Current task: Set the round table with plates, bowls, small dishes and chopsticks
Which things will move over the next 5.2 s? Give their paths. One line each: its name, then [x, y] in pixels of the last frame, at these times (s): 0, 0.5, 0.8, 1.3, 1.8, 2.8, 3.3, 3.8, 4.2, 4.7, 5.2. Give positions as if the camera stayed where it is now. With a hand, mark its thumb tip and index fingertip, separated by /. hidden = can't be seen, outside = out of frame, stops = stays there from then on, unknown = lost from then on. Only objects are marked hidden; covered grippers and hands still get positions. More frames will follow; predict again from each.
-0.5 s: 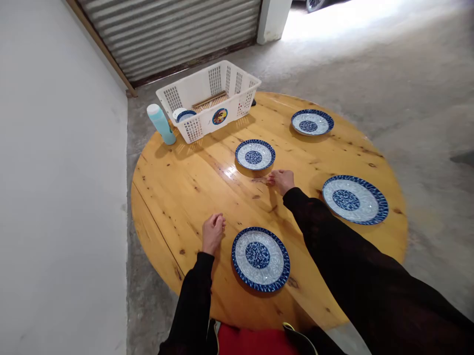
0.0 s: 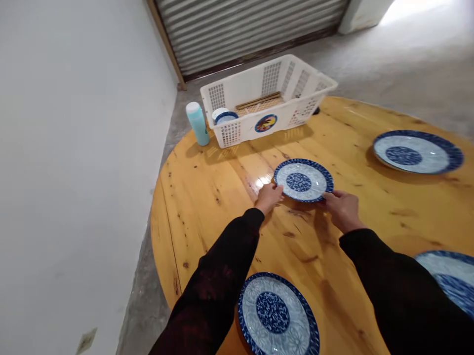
blue and white patterned plate: [277, 187] [254, 196] [210, 201] [190, 202] [180, 200] [179, 195] [178, 194] [180, 190] [185, 188] [182, 192] [180, 191]

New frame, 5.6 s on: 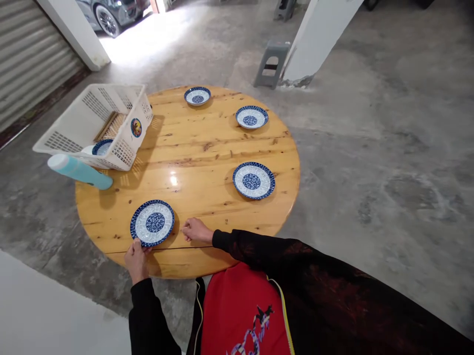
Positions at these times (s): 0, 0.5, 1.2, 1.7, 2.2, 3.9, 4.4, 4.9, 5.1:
left hand: [138, 238]/[143, 241] [127, 275]/[127, 271] [143, 252]/[148, 253] [145, 244]/[148, 246] [150, 241]/[153, 239] [159, 240]/[165, 243] [154, 237]/[158, 237] [161, 242]/[168, 244] [172, 244]/[176, 246]
right hand: [178, 233]/[182, 235] [263, 185]/[263, 187] [269, 196]/[271, 196] [264, 201]/[266, 202] [265, 197]/[266, 199] unknown

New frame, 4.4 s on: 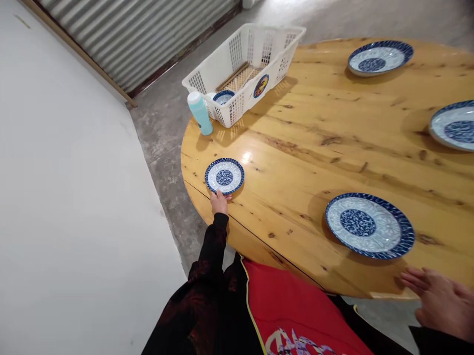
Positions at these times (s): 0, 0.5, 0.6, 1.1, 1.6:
left hand: [217, 189]/[220, 191] [221, 197]/[224, 202] [229, 204]/[230, 208] [260, 251]/[261, 255] [471, 339]/[468, 341]

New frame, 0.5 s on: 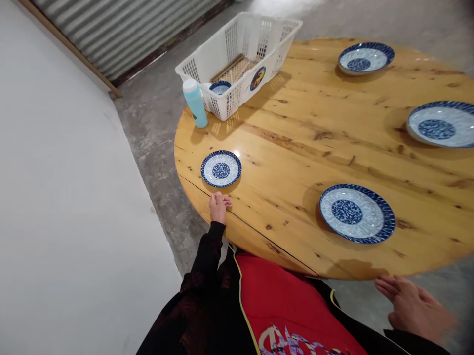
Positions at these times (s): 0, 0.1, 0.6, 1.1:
left hand: [218, 190]/[221, 195] [226, 198]/[227, 202] [259, 243]/[260, 247] [443, 308]/[440, 310]
right hand: [387, 278]/[391, 279] [387, 289]/[392, 292] [416, 296]/[412, 292] outside

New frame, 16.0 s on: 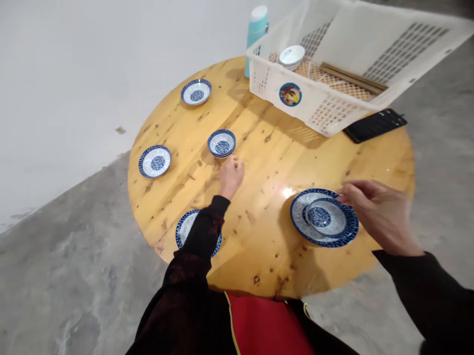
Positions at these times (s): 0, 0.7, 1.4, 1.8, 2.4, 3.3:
blue and white bowl: [221, 142] [223, 145] [201, 211] [198, 238] [195, 238] [196, 250]
left hand: [241, 163]/[241, 162] [213, 149]/[214, 146] [191, 218]/[191, 213] [190, 245]/[191, 237] [191, 241]/[189, 235] [147, 338]/[152, 334]
right hand: [343, 190]/[340, 190] [235, 144]/[234, 147] [218, 209]/[224, 206] [215, 236]/[219, 232] [213, 236]/[223, 232] [241, 325]/[248, 314]

